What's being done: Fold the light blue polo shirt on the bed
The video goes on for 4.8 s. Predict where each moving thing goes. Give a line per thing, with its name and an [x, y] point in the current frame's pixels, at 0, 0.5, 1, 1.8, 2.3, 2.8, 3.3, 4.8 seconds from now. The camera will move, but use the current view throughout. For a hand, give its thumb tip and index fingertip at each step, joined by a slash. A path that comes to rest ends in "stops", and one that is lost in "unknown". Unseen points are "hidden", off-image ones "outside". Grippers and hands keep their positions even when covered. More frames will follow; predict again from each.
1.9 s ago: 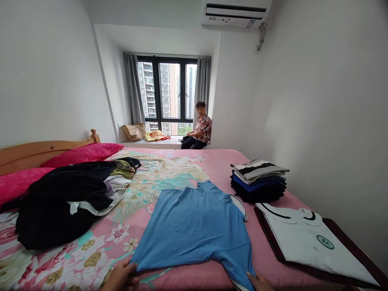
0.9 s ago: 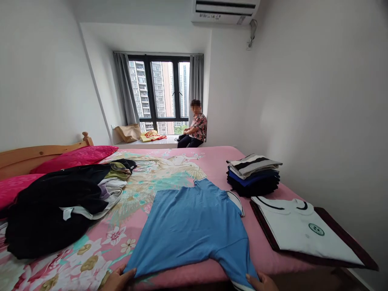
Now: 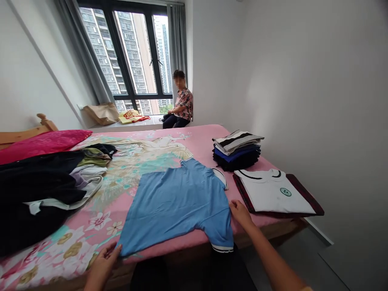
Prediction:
light blue polo shirt: [179, 202] [180, 203] [183, 205] [182, 194] [180, 201] [182, 205] [180, 195] [180, 192]
left hand: [122, 242]/[118, 242] [124, 249]/[121, 244] [135, 196]/[137, 194] [146, 173]/[145, 173] [145, 177]/[141, 178] unknown
right hand: [229, 202]/[229, 201] [226, 198]/[228, 202] [226, 198]/[229, 201] [224, 195]/[227, 199] [225, 197]/[228, 201] [226, 196]/[228, 200] [227, 192]/[228, 197] [213, 169]/[213, 173]

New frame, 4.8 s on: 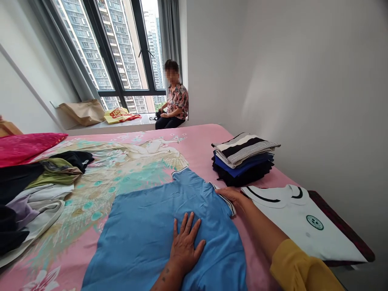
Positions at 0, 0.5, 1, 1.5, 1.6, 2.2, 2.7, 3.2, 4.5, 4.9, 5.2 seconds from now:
light blue polo shirt: [170, 229] [168, 231] [166, 227] [168, 229] [165, 232] [166, 236] [169, 235] [173, 233] [172, 246] [172, 251] [169, 254]
left hand: [201, 241]/[201, 220] [204, 243]/[200, 219] [204, 245]/[200, 220] [204, 245]/[200, 219] [204, 244]/[200, 218] [205, 241]/[201, 219] [210, 235]/[211, 220] [229, 229]/[226, 211] outside outside outside
right hand: [215, 189]/[216, 194] [219, 187]/[221, 183] [199, 182]/[198, 179] [195, 180]/[197, 175] [189, 191]/[191, 183] [226, 242]/[227, 225] outside outside [243, 255]/[239, 237] outside outside

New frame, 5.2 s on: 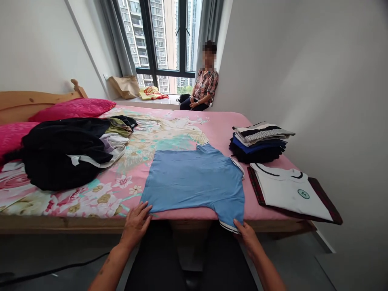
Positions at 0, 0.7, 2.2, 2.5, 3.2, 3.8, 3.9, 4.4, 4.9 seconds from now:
light blue polo shirt: [194, 179] [194, 180] [193, 180] [193, 180] [192, 165] stops
left hand: [151, 215]/[152, 206] [149, 212]/[152, 208] [148, 213]/[147, 207] [148, 212]/[148, 206] [151, 180]/[151, 179] [156, 175]/[151, 168] [155, 176]/[151, 168] [156, 186]/[161, 180] [156, 186]/[159, 180]
right hand: [235, 220]/[234, 220] [244, 212]/[244, 206] unknown

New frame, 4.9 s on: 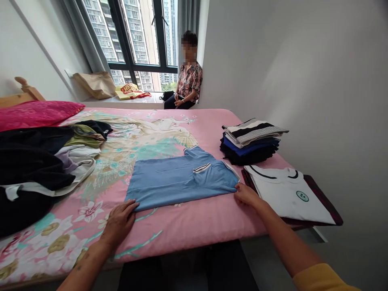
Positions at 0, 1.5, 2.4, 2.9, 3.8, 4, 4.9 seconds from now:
light blue polo shirt: [181, 179] [186, 190] [185, 196] [186, 199] [182, 197] [184, 201] [181, 198]
left hand: [134, 213]/[139, 203] [116, 235]/[132, 222] [125, 223]/[132, 214] [122, 233]/[109, 237] unknown
right hand: [234, 197]/[233, 189] [245, 208]/[235, 203] [237, 205]/[238, 204] [236, 210]/[241, 211] [239, 207]/[242, 210] [234, 204]/[233, 198] [211, 197]/[208, 188]

